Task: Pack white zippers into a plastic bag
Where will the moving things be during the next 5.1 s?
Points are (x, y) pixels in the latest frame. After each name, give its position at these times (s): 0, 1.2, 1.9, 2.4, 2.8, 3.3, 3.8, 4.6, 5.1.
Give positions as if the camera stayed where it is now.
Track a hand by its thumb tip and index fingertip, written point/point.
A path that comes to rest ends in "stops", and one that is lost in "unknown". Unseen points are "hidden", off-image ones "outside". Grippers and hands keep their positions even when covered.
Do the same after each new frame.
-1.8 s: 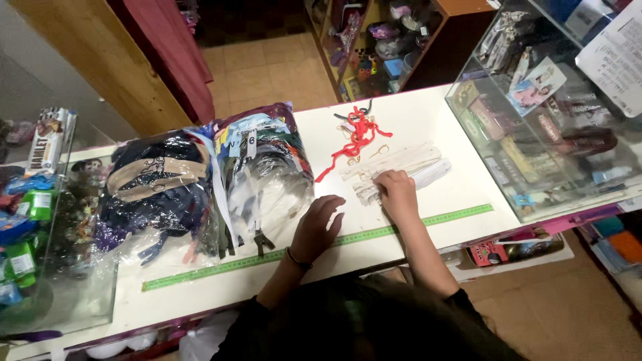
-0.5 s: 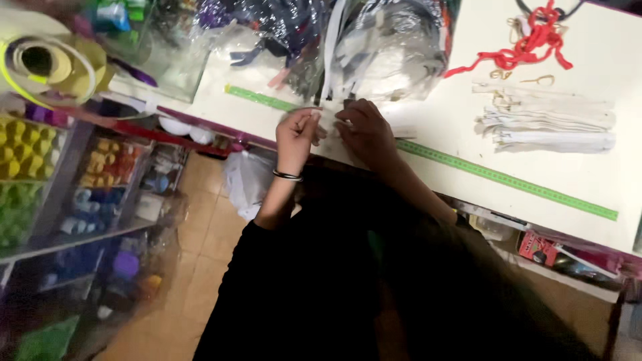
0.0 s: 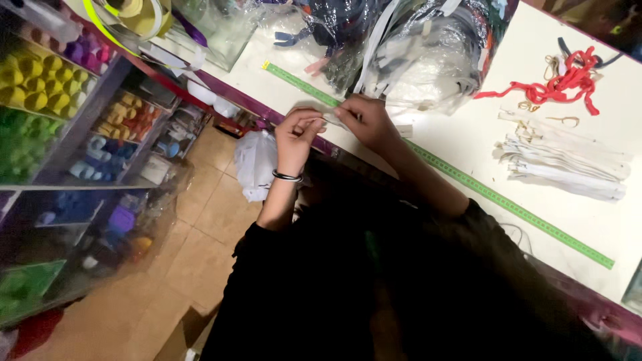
white zipper: (336, 119) (366, 131) (362, 121) (334, 120) (331, 124) (316, 108) (317, 107) (385, 102) (457, 93)
left hand: (321, 119)/(321, 112) (336, 124)/(331, 121) (369, 130)/(364, 133) (300, 99)/(299, 102) (311, 118)/(299, 109) (290, 95)/(273, 71) (287, 95)/(271, 73) (346, 113)/(339, 115) (437, 124)/(430, 82)
right hand: (334, 109)/(340, 116) (387, 136)/(392, 137) (381, 146)/(383, 138) (366, 137)/(364, 135) (359, 141)/(365, 142) (359, 143)/(354, 130) (359, 141)/(353, 133) (411, 133)/(416, 130) (484, 136)/(484, 118)

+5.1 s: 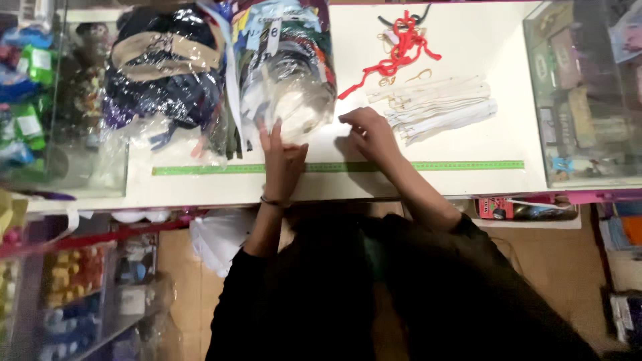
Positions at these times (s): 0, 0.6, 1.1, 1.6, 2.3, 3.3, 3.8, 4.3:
bunch of white zippers: (439, 107) (440, 108) (420, 125) (409, 120) (421, 118) (476, 112) stops
tangle of red and dark fabric strips: (403, 48) (403, 48) (403, 48) (410, 40) (467, 77) (513, 87) (519, 89) (519, 89)
left hand: (308, 144)/(280, 116) (418, 142)/(406, 93) (419, 137)/(423, 107) (408, 138)/(413, 111) (405, 140)/(408, 111) (415, 140)/(416, 112) (410, 135)/(413, 110) (511, 129)/(534, 104)
right hand: (352, 130)/(341, 118) (440, 105)/(443, 87) (442, 92)/(438, 82) (380, 64)/(398, 16) (470, 81)/(465, 71) (556, 91)/(563, 68) (565, 91)/(567, 82) (553, 99)/(568, 99)

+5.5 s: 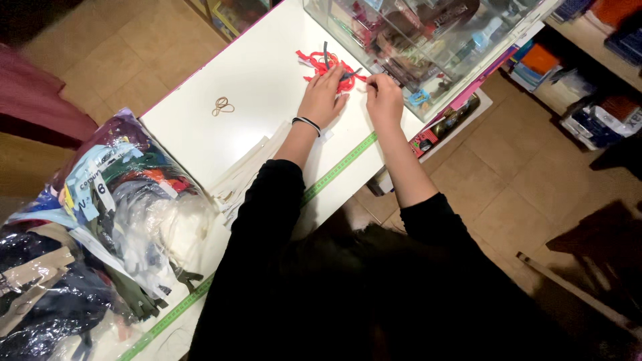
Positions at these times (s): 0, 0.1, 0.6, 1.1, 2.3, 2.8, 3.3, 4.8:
bunch of white zippers: (251, 172) (251, 172) (251, 172) (251, 172) (251, 172) (255, 177) (223, 157) (218, 149)
tan rubber band: (222, 106) (222, 106) (222, 106) (222, 106) (315, 86) hidden hidden hidden
left hand: (346, 94)/(344, 68) (346, 95)/(344, 68) (344, 94)/(343, 65) (299, 74)/(301, 61) (302, 86)/(319, 51) (284, 189)/(274, 145) (250, 157)/(234, 138) (174, 316)/(162, 319)
right hand: (372, 86)/(368, 83) (367, 87)/(369, 83) (348, 94)/(363, 81) (367, 100)/(374, 84) (379, 103)/(372, 101) (325, 139)/(321, 134) (304, 151)/(301, 148) (190, 271)/(187, 268)

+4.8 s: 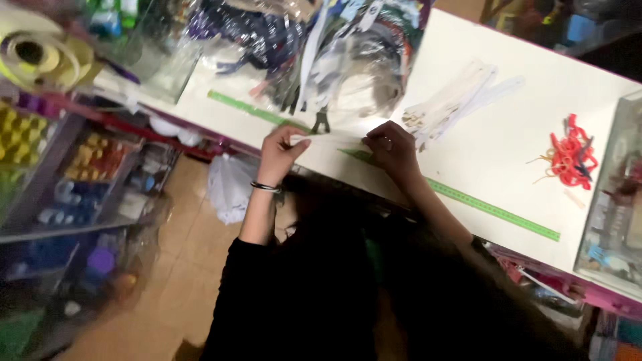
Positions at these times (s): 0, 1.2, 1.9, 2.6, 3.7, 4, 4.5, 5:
white zipper: (331, 139) (311, 142) (275, 128) (278, 136) (252, 127) (250, 122) (249, 123) (275, 125)
left hand: (308, 142)/(304, 133) (261, 155)/(270, 151) (260, 133)/(260, 129) (277, 139)/(270, 140) (226, 118)/(212, 108) (222, 112)/(207, 96) (219, 113)/(207, 95) (247, 132)/(239, 132)
right hand: (366, 138)/(369, 135) (272, 166)/(276, 162) (295, 148)/(294, 150) (285, 152)/(293, 138) (286, 149)/(282, 144) (281, 150)/(276, 135) (281, 150)/(277, 133) (307, 145)/(306, 138)

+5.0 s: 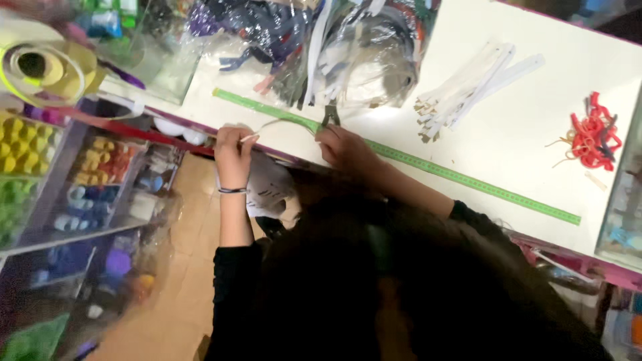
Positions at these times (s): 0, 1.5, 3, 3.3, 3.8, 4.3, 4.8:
white zipper: (286, 125) (358, 91) hidden hidden hidden hidden hidden
white zipper: hidden hidden (474, 90) (450, 118) (388, 120) (335, 135) (332, 150)
left hand: (258, 135)/(249, 135) (340, 125)/(338, 117) (410, 146)/(412, 145) (410, 144)/(414, 134) (380, 121)/(375, 117) (296, 128)/(298, 126) (292, 140)/(289, 135)
right hand: (319, 144)/(318, 137) (368, 101)/(370, 102) (446, 101)/(443, 102) (443, 110)/(446, 113) (382, 135)/(386, 128) (312, 127)/(318, 133) (294, 155)/(303, 155)

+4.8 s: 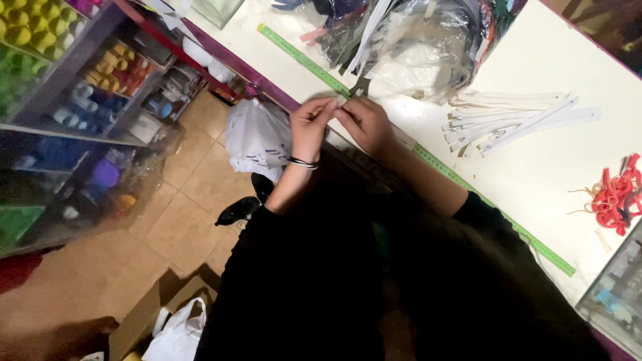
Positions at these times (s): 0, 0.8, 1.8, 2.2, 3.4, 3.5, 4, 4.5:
white zipper: (373, 120) (336, 102) (332, 94) (326, 97) (315, 72) (315, 71) (316, 73) (327, 98)
left hand: (336, 97)/(334, 92) (304, 87)/(300, 88) (309, 81)/(304, 89) (300, 83)/(295, 84) (295, 58)/(268, 32) (296, 58)/(269, 32) (295, 59)/(269, 32) (297, 94)/(295, 89)
right hand: (336, 112)/(344, 115) (363, 113)/(370, 122) (355, 119)/(356, 116) (353, 119)/(349, 115) (359, 119)/(353, 114) (359, 119)/(353, 114) (359, 116)/(354, 111) (356, 112)/(356, 105)

